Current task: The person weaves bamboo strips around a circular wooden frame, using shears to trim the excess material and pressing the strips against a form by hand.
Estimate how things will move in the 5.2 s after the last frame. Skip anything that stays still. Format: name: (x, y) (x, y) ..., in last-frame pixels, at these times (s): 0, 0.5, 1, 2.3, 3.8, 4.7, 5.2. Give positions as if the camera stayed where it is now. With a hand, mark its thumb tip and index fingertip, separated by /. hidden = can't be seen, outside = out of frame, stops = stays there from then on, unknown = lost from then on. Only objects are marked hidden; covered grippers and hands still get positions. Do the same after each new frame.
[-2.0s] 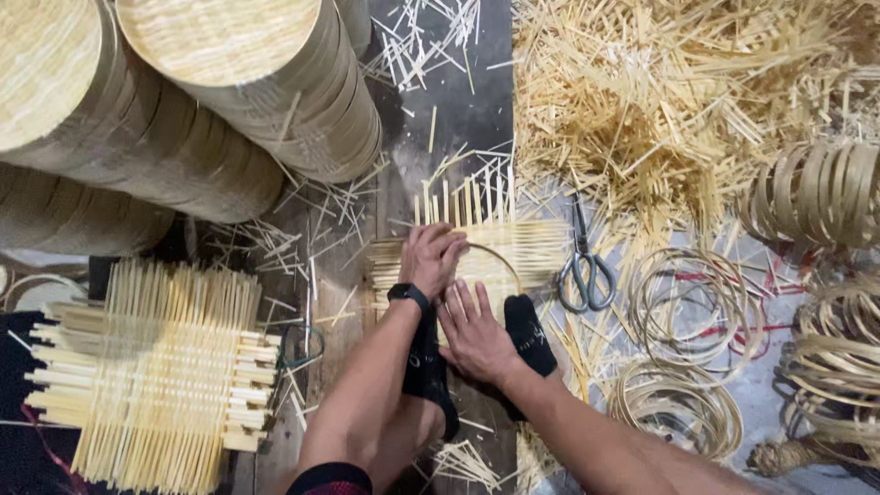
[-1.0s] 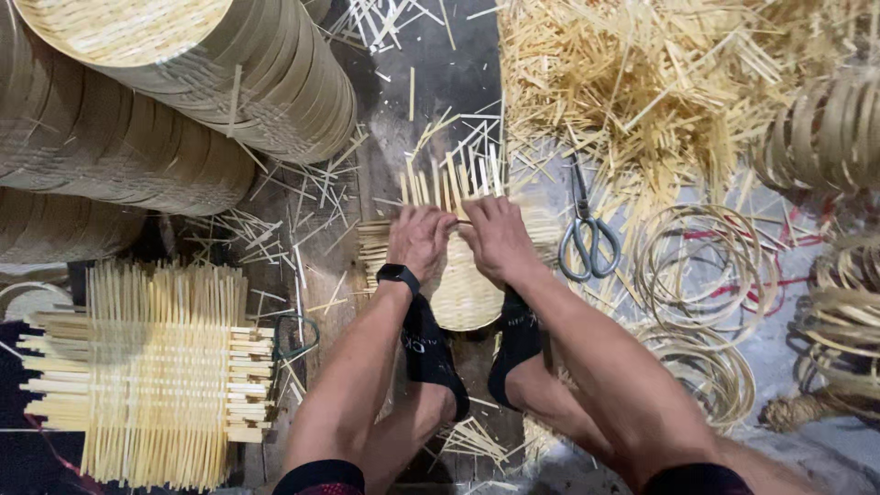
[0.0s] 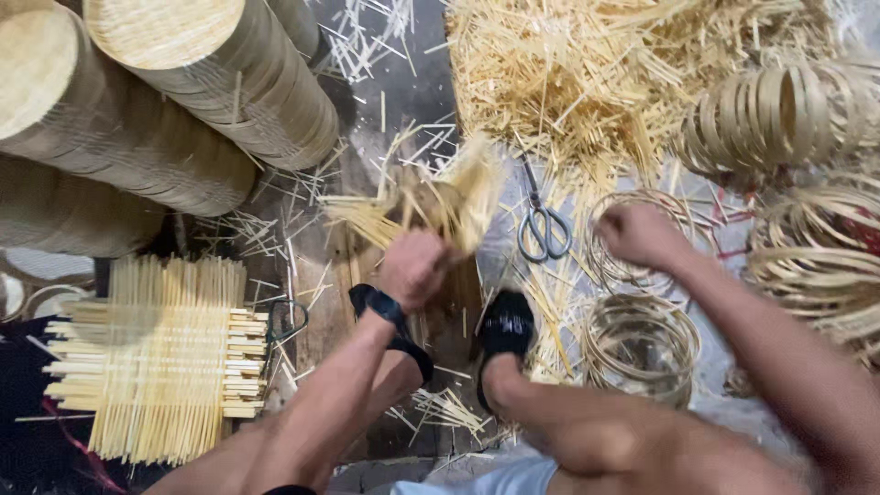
round woven bamboo tray: (429, 209) (418, 272) (416, 252) (416, 247) (416, 247) (421, 259) (425, 264)
round dark wooden form: (429, 213) (421, 267) (418, 248) (415, 243) (415, 243) (422, 256) (427, 259)
metal shears: (539, 217) (527, 234) (545, 278) (532, 292) (532, 297) (495, 256) (474, 245)
tall stack of bamboo trays: (227, 69) (227, 69) (227, 69) (199, 75) (118, 126) stops
left hand: (440, 254)/(436, 252) (424, 279)/(405, 243) (449, 262)/(420, 220) (322, 155)/(263, 167) (386, 192)/(372, 164) (448, 274)/(410, 231) (445, 291)/(427, 236)
right hand: (590, 228)/(600, 231) (527, 265)/(544, 247) (530, 295)/(548, 305) (526, 314)/(544, 295) (532, 314)/(548, 310) (502, 266)/(516, 252) (498, 266)/(506, 250)

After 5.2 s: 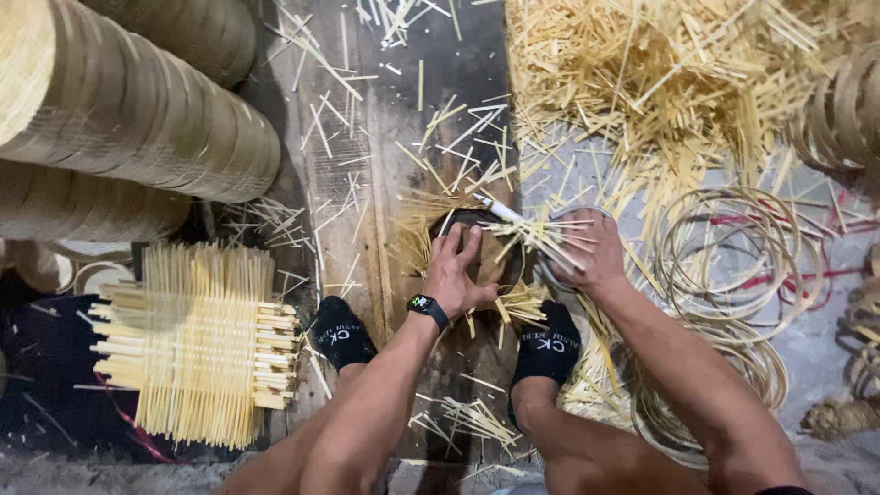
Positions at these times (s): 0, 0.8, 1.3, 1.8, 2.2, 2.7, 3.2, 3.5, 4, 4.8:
round dark wooden form: (473, 253) (471, 263) (473, 269) (466, 263) (461, 262) (462, 263) (459, 262) stops
metal shears: (529, 231) (531, 241) (532, 243) (526, 238) (537, 242) (521, 233) (515, 229) (519, 232) (527, 244) (558, 215)
left hand: (491, 290)/(475, 225) (481, 301)/(494, 240) (470, 299)/(498, 261) (485, 274)/(451, 235) (483, 277)/(469, 244) (477, 291)/(477, 261) (483, 276)/(446, 233) (480, 288)/(459, 234) (493, 285)/(454, 229) (474, 311)/(483, 242)
right hand: (556, 260)/(567, 241) (550, 243)/(562, 227) (549, 255)/(562, 228) (535, 247)/(550, 223) (543, 251)/(561, 222) (542, 254)/(546, 212) (541, 244)/(553, 237) (559, 245)/(570, 242) (552, 244)/(560, 244) (571, 203)/(575, 211)

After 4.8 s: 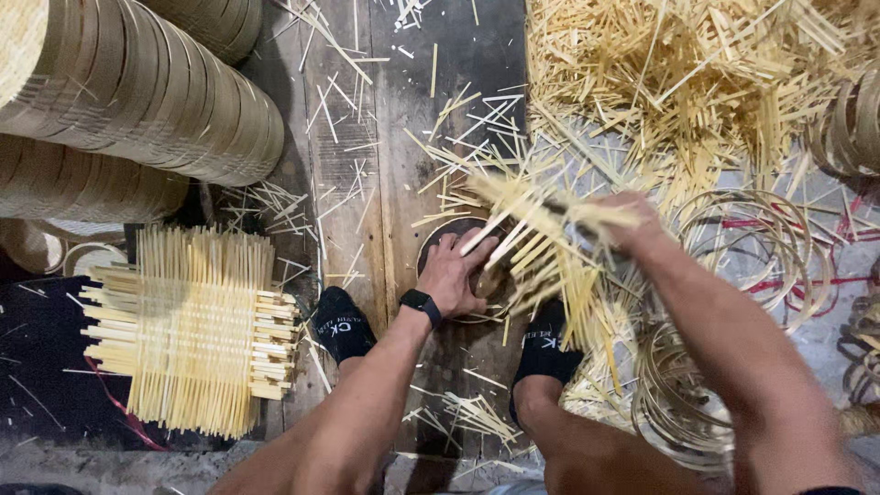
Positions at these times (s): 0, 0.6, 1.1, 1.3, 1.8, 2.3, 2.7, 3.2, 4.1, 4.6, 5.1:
round woven bamboo tray: (467, 268) (479, 257) (480, 265) (485, 266) (482, 271) (489, 265) (483, 263) (483, 260) (426, 194) (335, 67) (417, 77)
round dark wooden form: (467, 267) (474, 258) (473, 270) (475, 272) (476, 269) (484, 260) (483, 259) (500, 268) (589, 265) (600, 290) (580, 295)
metal shears: (571, 217) (640, 283) (608, 217) (603, 224) stops
left hand: (482, 310)/(495, 241) (454, 218)/(438, 201) (471, 230)/(463, 216) (477, 220)/(472, 212) (432, 257)/(427, 252) (447, 282)/(455, 278) (446, 279)/(451, 273) (452, 261)/(454, 253) (408, 246)/(424, 234) (354, 138)/(365, 125) (404, 149)/(420, 141)
right hand: (585, 205)/(588, 214) (639, 286)/(668, 294) (608, 250)/(628, 238) (537, 265)/(551, 259) (524, 268)/(530, 278) (524, 284)/(524, 292) (524, 277)/(532, 278) (514, 278)/(540, 251) (617, 275)/(604, 257) (626, 295)/(620, 275) (605, 300)/(599, 275)

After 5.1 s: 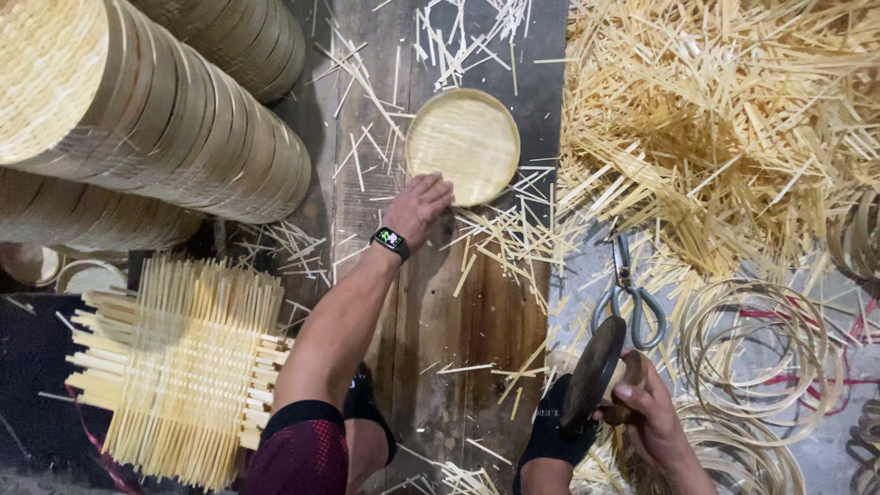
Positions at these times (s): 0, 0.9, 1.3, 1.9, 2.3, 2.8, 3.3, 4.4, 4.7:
round woven bamboo tray: (462, 146) (428, 143) stops
round dark wooden form: (598, 375) (495, 306) (493, 308) hidden hidden hidden hidden hidden hidden
woven bamboo mat: (181, 371) (181, 371) (179, 357) (465, 358) (483, 327) (482, 325) (482, 323) (492, 308) (492, 308)
thin bamboo hoop: hidden hidden hidden hidden hidden hidden hidden (619, 440) outside
left hand: (431, 199)/(448, 193) (286, 353)/(277, 322) (267, 361)/(275, 347) (459, 417)/(464, 382) (479, 405)/(466, 357) (455, 352)/(432, 321) (465, 379)/(487, 353) (546, 319)/(545, 305) (517, 382)/(532, 381)
right hand: (626, 387)/(619, 355) (536, 326)/(520, 324) (519, 357)/(514, 367) (588, 354)/(555, 349) (556, 350)/(554, 331) (554, 340)/(549, 324) (553, 339)/(548, 320) (698, 494)/(683, 469) outside/(661, 468)

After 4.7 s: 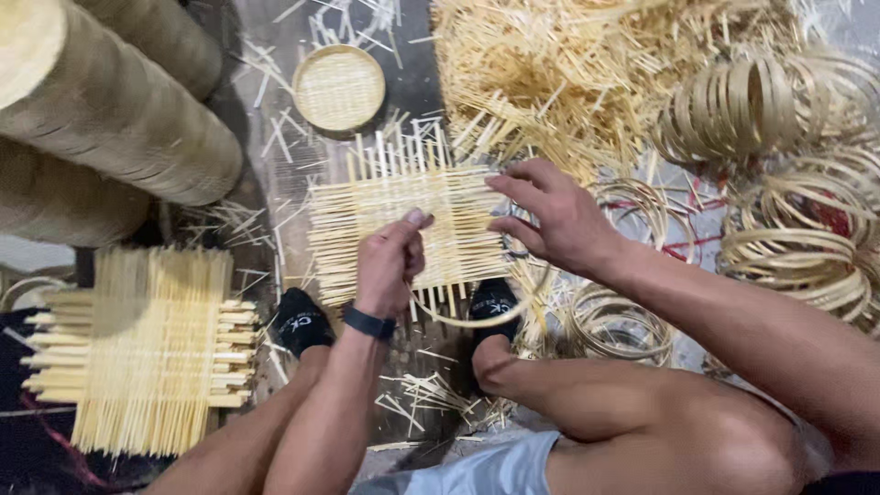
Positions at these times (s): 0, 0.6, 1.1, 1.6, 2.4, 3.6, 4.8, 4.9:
thin bamboo hoop: (478, 272) (471, 336) (436, 277) (433, 282) (409, 242) stops
left hand: (418, 218)/(431, 226) (391, 227)/(405, 278) (347, 226)/(367, 239) (363, 233)/(364, 255) (362, 246)/(353, 240) (362, 247)/(357, 251) (401, 203)/(400, 199) (401, 202)/(400, 199)
right hand: (496, 234)/(494, 195) (414, 276)/(423, 267) (478, 200)/(459, 224) (468, 208)/(480, 240) (449, 226)/(453, 214) (447, 222)/(452, 220) (394, 296)/(390, 260) (393, 293)/(388, 258)

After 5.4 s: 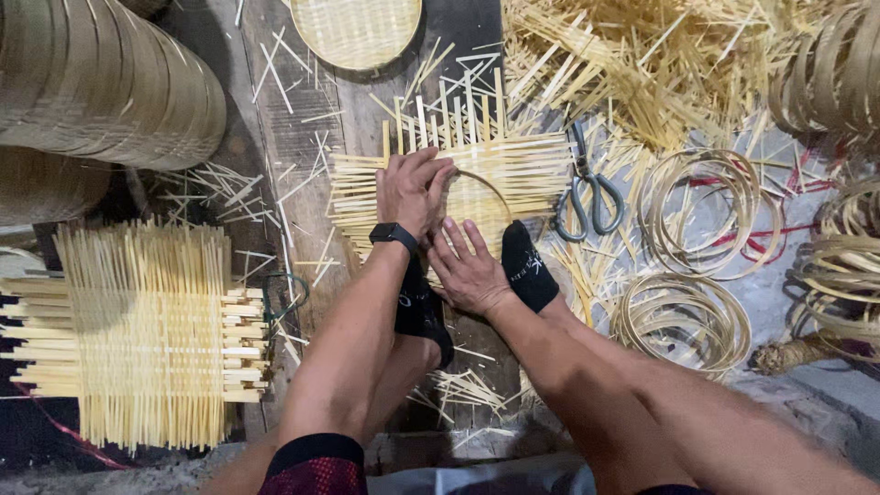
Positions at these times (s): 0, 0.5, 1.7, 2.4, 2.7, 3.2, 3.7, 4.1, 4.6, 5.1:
round woven bamboo tray: (356, 25) (356, 25) (356, 25) (356, 25) (356, 25) (356, 25) (304, 14) (299, 9) (291, 0) outside
round dark wooden form: hidden hidden hidden (454, 230) (445, 258) (441, 246) stops
woven bamboo mat: (454, 195) (455, 219) (451, 230) (451, 199) (444, 258) (437, 245) stops
thin bamboo hoop: (458, 221) (456, 238) (452, 235) (457, 195) (445, 261) (441, 246) stops
left hand: (448, 173)/(445, 164) (444, 173)/(446, 169) (442, 168)/(431, 185) (467, 220)/(442, 185) (437, 306)/(447, 292) (367, 115)/(363, 85) (326, 101)/(336, 80) (331, 109)/(319, 76) (310, 87)/(304, 63) (364, 64)/(369, 49)
right hand: (435, 287)/(429, 247) (445, 207)/(448, 177) (475, 161)/(475, 192) (702, 138)/(710, 139) (660, 259)/(665, 254) (567, 284)/(567, 284) (582, 310)/(579, 315) (593, 265)/(597, 259) (578, 285)/(584, 279) (566, 304)/(567, 302)

